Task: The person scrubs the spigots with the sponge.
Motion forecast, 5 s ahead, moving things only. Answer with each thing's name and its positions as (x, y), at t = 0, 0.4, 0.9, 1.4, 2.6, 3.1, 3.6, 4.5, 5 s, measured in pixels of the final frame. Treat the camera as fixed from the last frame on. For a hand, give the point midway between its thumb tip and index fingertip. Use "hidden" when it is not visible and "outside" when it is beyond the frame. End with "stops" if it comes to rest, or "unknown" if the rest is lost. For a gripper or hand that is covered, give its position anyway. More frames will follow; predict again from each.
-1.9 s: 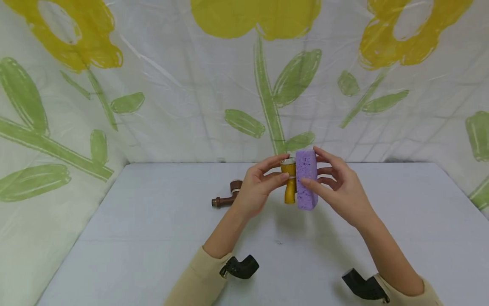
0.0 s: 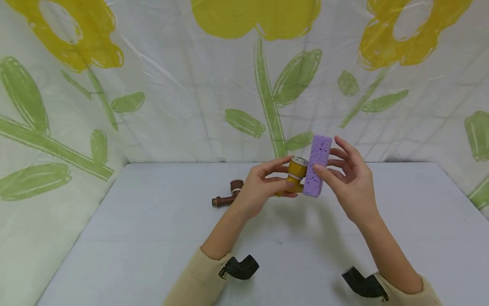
yellow spigot: (295, 180) (297, 182) (297, 183) (296, 182) (288, 176) (284, 173) (283, 173) (283, 176) (286, 186)
purple sponge: (317, 166) (321, 164) (321, 163) (324, 162) (326, 161) (318, 166) (312, 174) (322, 183) (322, 194)
left hand: (291, 169) (292, 170) (289, 168) (287, 167) (279, 166) (274, 158) (272, 154) (274, 158) (283, 168)
right hand: (323, 152) (327, 150) (325, 149) (330, 152) (335, 153) (326, 154) (317, 162) (318, 169) (310, 178)

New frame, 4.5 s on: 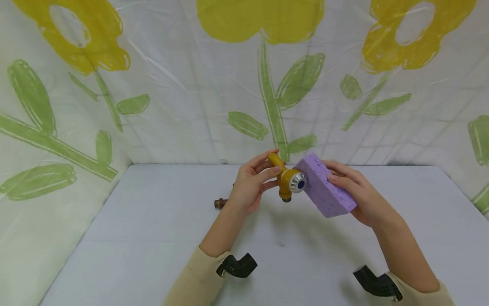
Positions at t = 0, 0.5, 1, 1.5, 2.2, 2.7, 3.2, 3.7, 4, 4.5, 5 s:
purple sponge: (325, 185) (324, 196) (324, 201) (322, 193) (324, 194) (324, 193) (321, 189) (325, 182) (326, 187) (329, 185) (314, 191)
left hand: (277, 160) (285, 170) (284, 172) (284, 173) (282, 172) (279, 171) (273, 168) (279, 168) (276, 168) (279, 168) (270, 162)
right hand: (320, 171) (312, 180) (306, 186) (306, 186) (306, 192) (306, 192) (307, 190) (312, 174) (313, 179) (318, 169) (312, 177)

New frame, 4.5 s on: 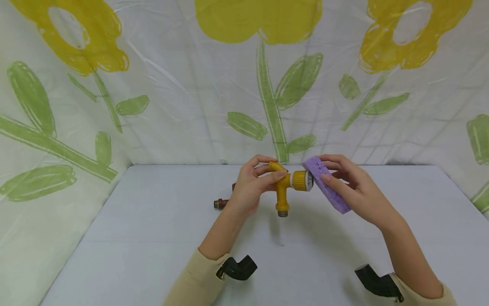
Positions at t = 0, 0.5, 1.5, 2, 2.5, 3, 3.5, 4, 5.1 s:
purple sponge: (328, 184) (313, 190) (321, 177) (313, 182) (321, 178) (317, 179) (318, 177) (327, 172) (347, 178)
left hand: (278, 167) (269, 162) (276, 167) (272, 164) (277, 168) (274, 164) (275, 165) (275, 161) (283, 173)
right hand: (317, 168) (310, 177) (319, 161) (313, 174) (316, 165) (315, 169) (316, 167) (325, 160) (344, 167)

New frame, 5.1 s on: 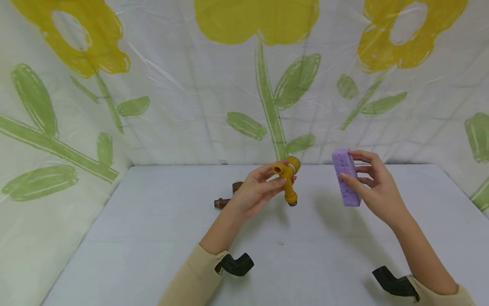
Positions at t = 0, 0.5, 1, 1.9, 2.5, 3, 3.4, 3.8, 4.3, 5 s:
yellow spigot: (288, 176) (286, 182) (294, 190) (297, 197) stops
purple sponge: (346, 177) (351, 180) (350, 183) (352, 187) (347, 185) (332, 180) (320, 179) (312, 178) (304, 180) (299, 181)
brown spigot: (227, 201) (227, 201) (227, 201) (227, 201) (227, 201) (227, 201) (227, 201) (240, 200) (240, 198) (243, 192)
left hand: (283, 172) (284, 177) (290, 185) (297, 193) (285, 189) (259, 186) (237, 189) (229, 200) stops
right hand: (343, 165) (348, 167) (347, 171) (349, 174) (343, 173) (327, 167) (314, 166) (306, 166) (298, 167) (291, 169)

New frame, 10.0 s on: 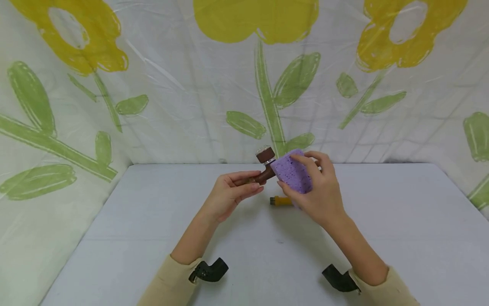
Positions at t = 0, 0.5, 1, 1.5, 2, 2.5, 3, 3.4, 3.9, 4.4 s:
purple sponge: (293, 174) (286, 176) (281, 180) (278, 183) (277, 190) (277, 191) (277, 190) (277, 191) (273, 194) (275, 194)
brown spigot: (267, 171) (266, 165) (267, 163) (266, 164) (261, 173) (260, 175) (260, 176) (259, 176) (258, 172) (256, 173)
left hand: (255, 180) (255, 177) (254, 175) (248, 166) (248, 171) (245, 166) (246, 168) (250, 163) (246, 163) (245, 170)
right hand: (282, 173) (277, 177) (272, 182) (271, 186) (268, 196) (268, 197) (268, 195) (267, 197) (265, 199) (265, 200)

